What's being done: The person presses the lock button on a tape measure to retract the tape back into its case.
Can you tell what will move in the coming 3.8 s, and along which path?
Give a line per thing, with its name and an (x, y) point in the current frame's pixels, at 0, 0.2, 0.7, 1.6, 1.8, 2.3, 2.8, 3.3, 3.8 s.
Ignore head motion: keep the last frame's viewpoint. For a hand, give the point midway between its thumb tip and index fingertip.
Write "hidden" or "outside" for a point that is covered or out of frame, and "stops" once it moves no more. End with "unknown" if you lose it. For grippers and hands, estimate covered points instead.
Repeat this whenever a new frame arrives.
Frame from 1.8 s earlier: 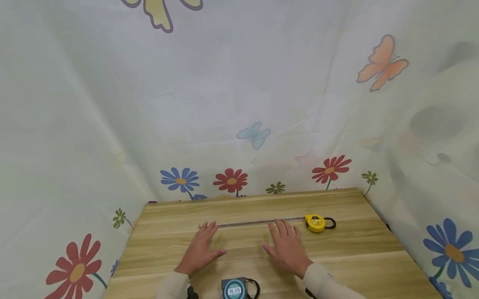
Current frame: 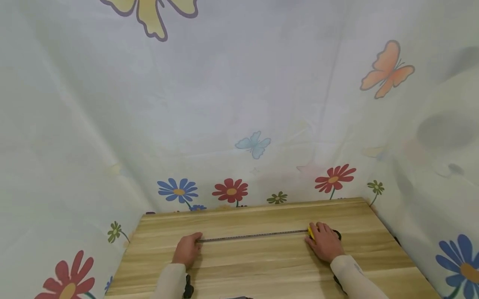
yellow tape measure: (313, 233) (313, 232) (315, 232) (322, 223) (323, 222) (328, 217) (331, 216) stops
left hand: (197, 236) (197, 236) (198, 236) (190, 225) (187, 223) (180, 217) (176, 214) (172, 212) (171, 210)
right hand: (301, 228) (301, 229) (303, 228) (306, 221) (307, 219) (310, 214) (312, 213) (311, 219) (311, 218)

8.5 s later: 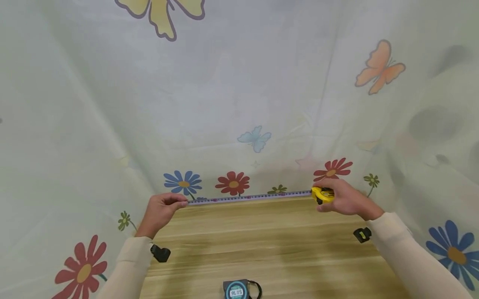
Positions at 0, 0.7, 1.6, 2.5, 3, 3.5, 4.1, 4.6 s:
left hand: (184, 200) (185, 198) (190, 198) (192, 198) (195, 198) stops

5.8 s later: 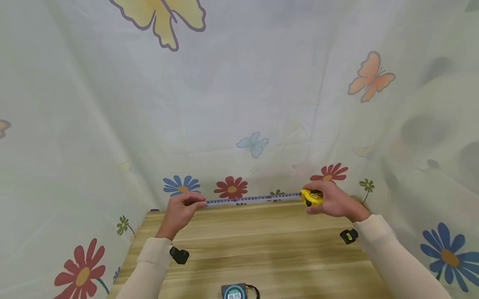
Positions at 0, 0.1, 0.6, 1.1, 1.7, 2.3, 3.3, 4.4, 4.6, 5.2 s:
left hand: (203, 200) (203, 201) (205, 199) (206, 198) (210, 199) (211, 200) (215, 199) (220, 198) (222, 199) (224, 199)

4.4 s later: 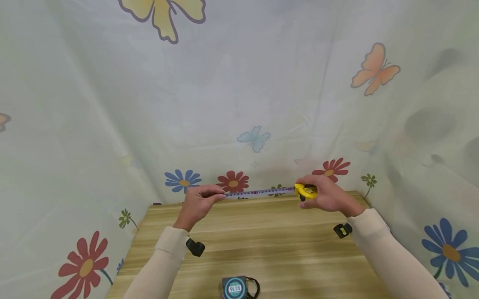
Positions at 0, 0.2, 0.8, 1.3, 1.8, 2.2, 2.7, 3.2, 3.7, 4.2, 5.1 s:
yellow tape measure: (306, 192) (306, 192) (304, 193) (304, 193) (303, 193) (304, 194) (304, 194) (302, 195) (301, 195) (299, 197) (297, 200)
left hand: (221, 193) (222, 194) (225, 194) (227, 194) (229, 194) (232, 195) (234, 195) (236, 195) (237, 196) (239, 196) (241, 199)
right hand: (291, 194) (291, 195) (290, 195) (288, 195) (288, 196) (288, 197) (288, 197) (286, 198) (285, 198) (284, 199) (281, 202)

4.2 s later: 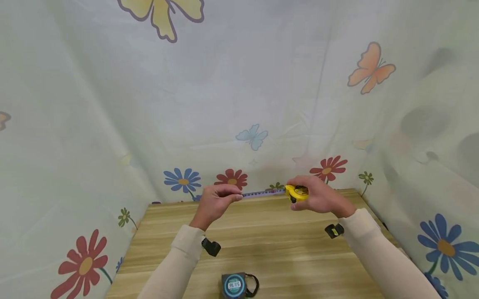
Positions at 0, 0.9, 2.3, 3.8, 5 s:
yellow tape measure: (297, 194) (295, 197) (287, 202) (282, 205) (277, 214)
left hand: (238, 194) (240, 196) (245, 200) (253, 200) (259, 204)
right hand: (282, 196) (279, 199) (270, 206) (265, 210) (260, 216)

